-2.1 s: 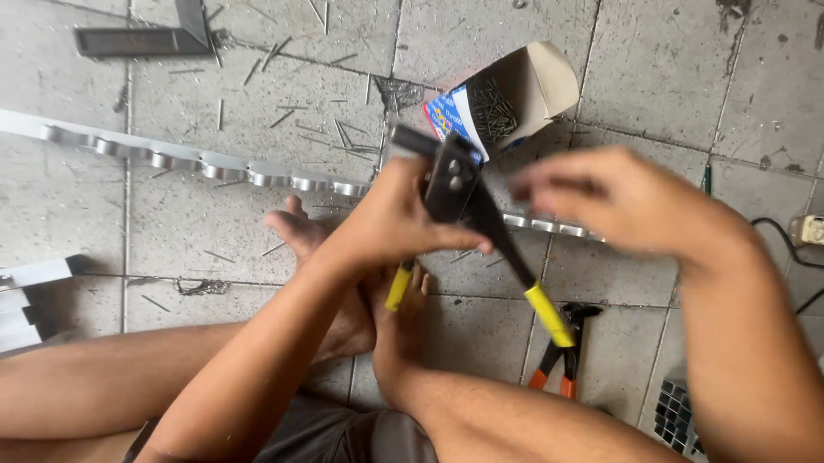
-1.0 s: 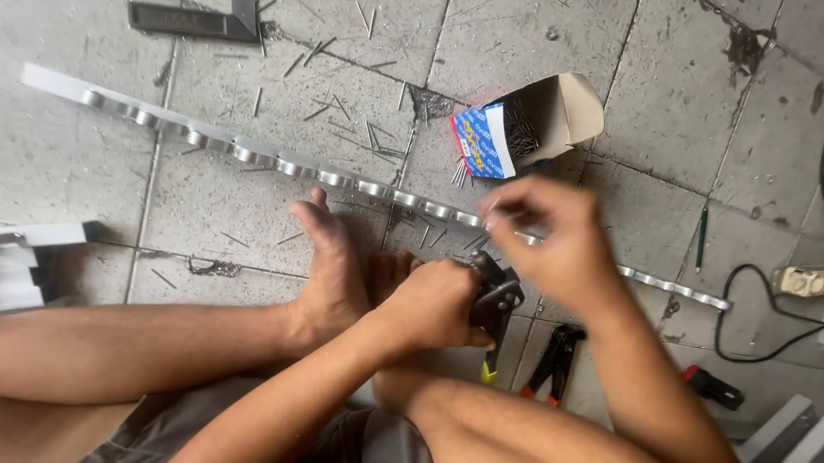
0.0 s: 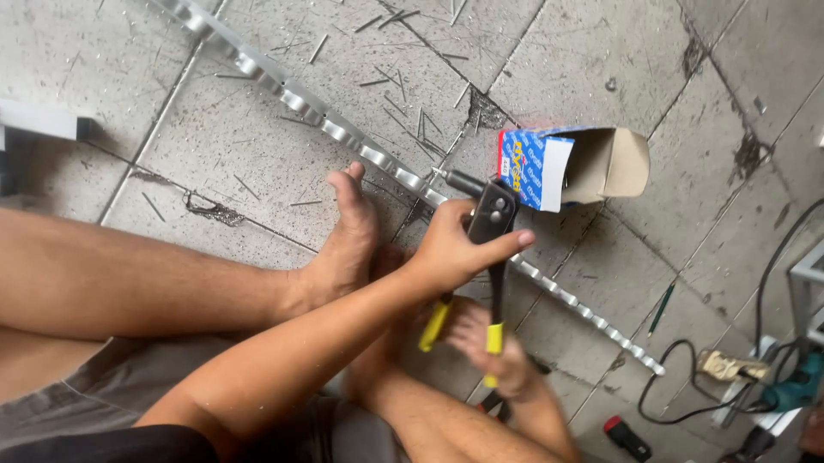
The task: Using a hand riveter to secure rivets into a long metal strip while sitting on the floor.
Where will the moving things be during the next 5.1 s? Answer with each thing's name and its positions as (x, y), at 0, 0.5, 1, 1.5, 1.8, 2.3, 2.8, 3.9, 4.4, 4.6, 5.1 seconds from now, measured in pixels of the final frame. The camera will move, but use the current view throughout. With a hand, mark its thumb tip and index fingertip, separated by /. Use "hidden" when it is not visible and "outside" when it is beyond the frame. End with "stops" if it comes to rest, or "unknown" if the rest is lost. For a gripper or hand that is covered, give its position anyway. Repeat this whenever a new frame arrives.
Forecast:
hand riveter with yellow grips: (482, 251) (461, 261) (482, 261) (493, 270) (489, 266) (483, 275) (482, 272) (480, 267) (476, 273) (526, 278) (507, 293)
long wavy metal strip: (422, 189) (422, 189) (422, 189) (422, 189) (448, 191) (453, 191) (451, 186) (452, 191) (450, 192) (434, 181) (434, 181)
left hand: (521, 240)/(488, 251) (481, 237)/(468, 248) (492, 234)/(481, 260) (510, 231)/(493, 269) (505, 231)/(511, 245) (481, 222)/(500, 248) (481, 220)/(498, 255) (474, 210)/(492, 250) (493, 222)/(496, 253) (536, 309)/(537, 267) (517, 345)/(495, 280)
right hand: (471, 360)/(456, 300) (445, 336)/(447, 309) (485, 338)/(488, 312) (486, 342)/(486, 313) (470, 322)/(481, 327) (488, 352)/(491, 343) (480, 351)/(486, 327) (450, 324)/(475, 316) (447, 324)/(456, 324) (551, 382)/(537, 351) (564, 181)/(568, 159)

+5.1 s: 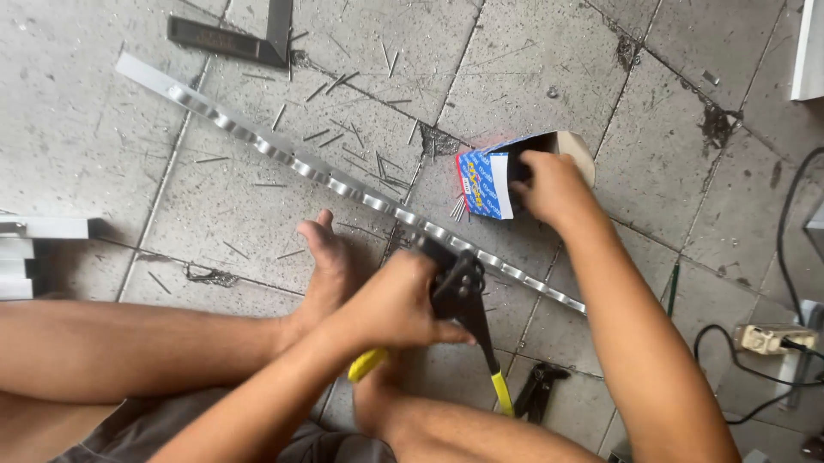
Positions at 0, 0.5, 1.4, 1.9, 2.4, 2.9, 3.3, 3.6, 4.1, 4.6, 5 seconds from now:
hand riveter with yellow grips: (458, 302) (454, 322) (483, 342) (491, 342) (485, 340) (463, 320) (427, 282) (425, 273) (450, 266) (451, 258) (438, 268)
silver blind rivet: hidden hidden (466, 279) (495, 277) (481, 274) hidden hidden hidden hidden hidden hidden
left hand: (473, 349)/(448, 292) (470, 361)/(437, 316) (466, 365)/(451, 331) (469, 366)/(462, 332) (459, 365)/(457, 332) (481, 359)/(457, 323) (445, 249)/(442, 258) (434, 242)/(435, 256) (435, 228)/(451, 264) (441, 208)/(451, 250) (431, 223)/(448, 249)
right hand: (521, 190)/(520, 170) (530, 169)/(523, 159) (477, 275)/(457, 269) (507, 260)/(503, 261) (493, 260)/(481, 258) (502, 301)/(498, 251) (419, 353)/(411, 335) (422, 342)/(427, 341) (454, 329)/(469, 325) (452, 321)/(474, 308) (455, 342)/(472, 345)

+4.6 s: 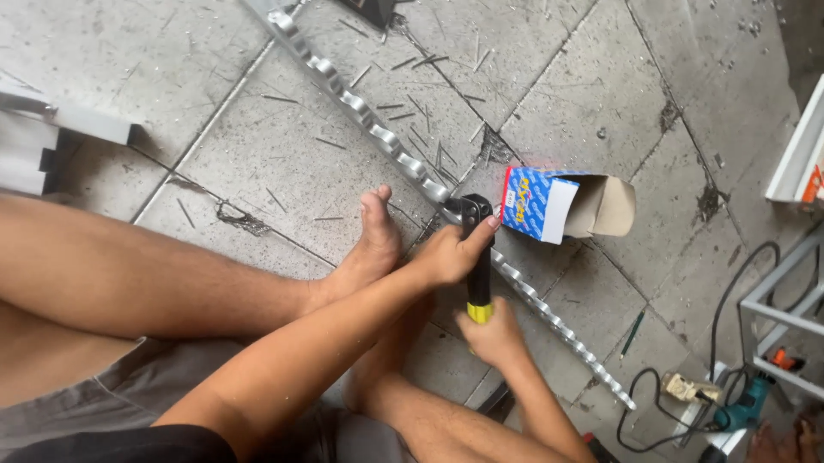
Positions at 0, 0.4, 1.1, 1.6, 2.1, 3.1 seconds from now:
left hand: (501, 218)/(481, 257) (479, 227)/(481, 255) (462, 223)/(473, 262) stops
right hand: (456, 322)/(477, 315) (474, 346)/(484, 351) (444, 329)/(448, 323) (441, 331)/(452, 326) (491, 353)/(479, 325) (452, 333)/(459, 327)

